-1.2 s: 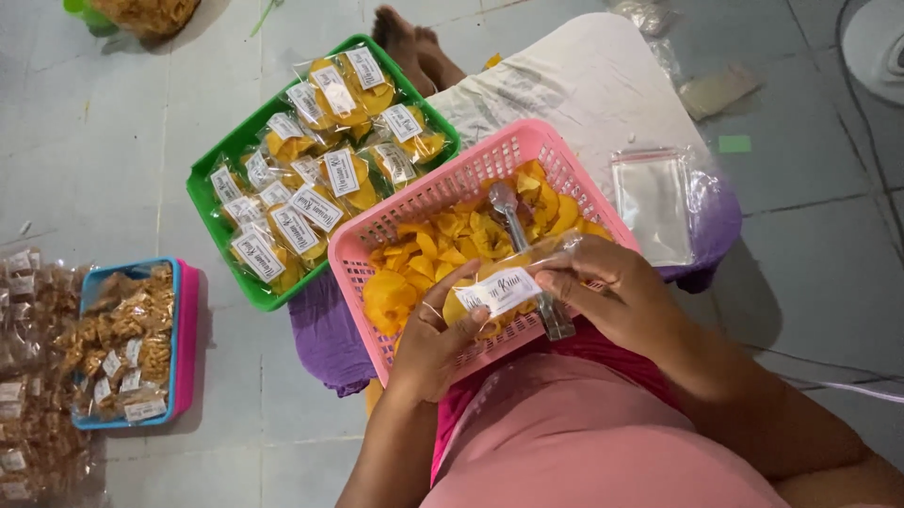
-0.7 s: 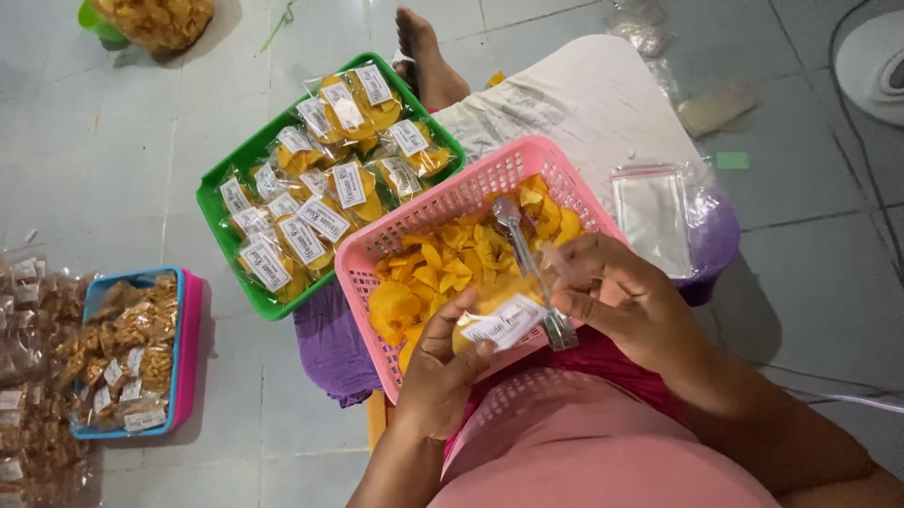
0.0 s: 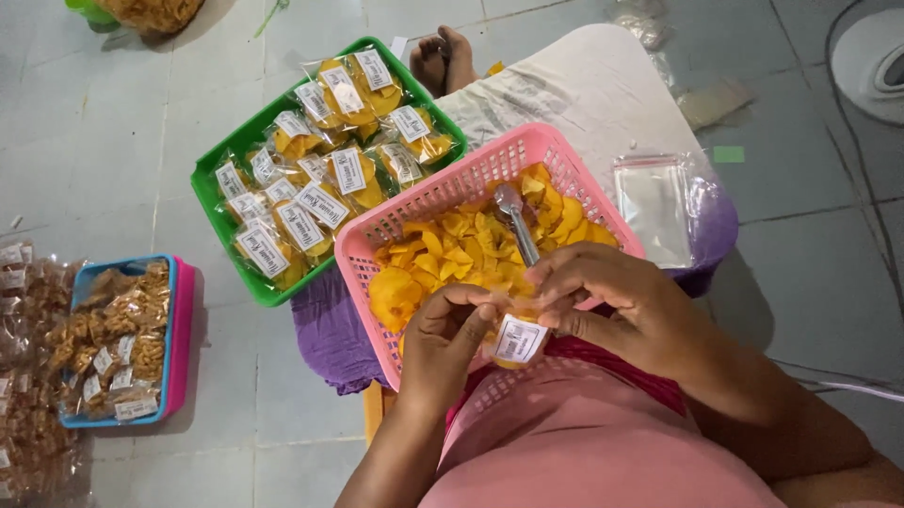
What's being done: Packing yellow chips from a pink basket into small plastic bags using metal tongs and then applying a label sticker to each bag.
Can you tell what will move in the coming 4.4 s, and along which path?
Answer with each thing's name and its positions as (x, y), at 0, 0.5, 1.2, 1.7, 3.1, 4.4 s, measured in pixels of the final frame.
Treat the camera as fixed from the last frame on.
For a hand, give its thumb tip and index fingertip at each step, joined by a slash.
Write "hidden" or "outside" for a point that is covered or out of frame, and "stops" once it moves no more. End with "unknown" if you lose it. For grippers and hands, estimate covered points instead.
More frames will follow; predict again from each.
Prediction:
right hand: (551, 328)/(550, 306) (528, 308)/(527, 264) (520, 305)/(525, 266) (533, 302)/(522, 293) (544, 318)/(533, 303) (544, 301)/(544, 288)

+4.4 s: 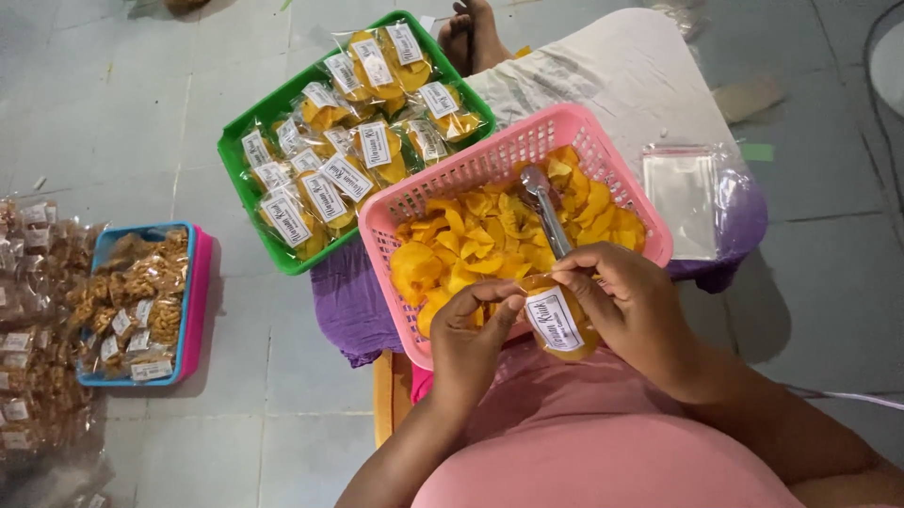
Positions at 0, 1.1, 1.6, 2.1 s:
small labeled plastic bag of yellow chips: (555, 316) (416, 125) stops
left hand: (517, 305)/(512, 293) (368, 115)/(367, 123) (367, 120)/(361, 122) (362, 92)/(334, 63)
right hand: (563, 282)/(564, 269) (690, 435)/(685, 439) (676, 436)/(674, 435) (661, 414)/(663, 410)

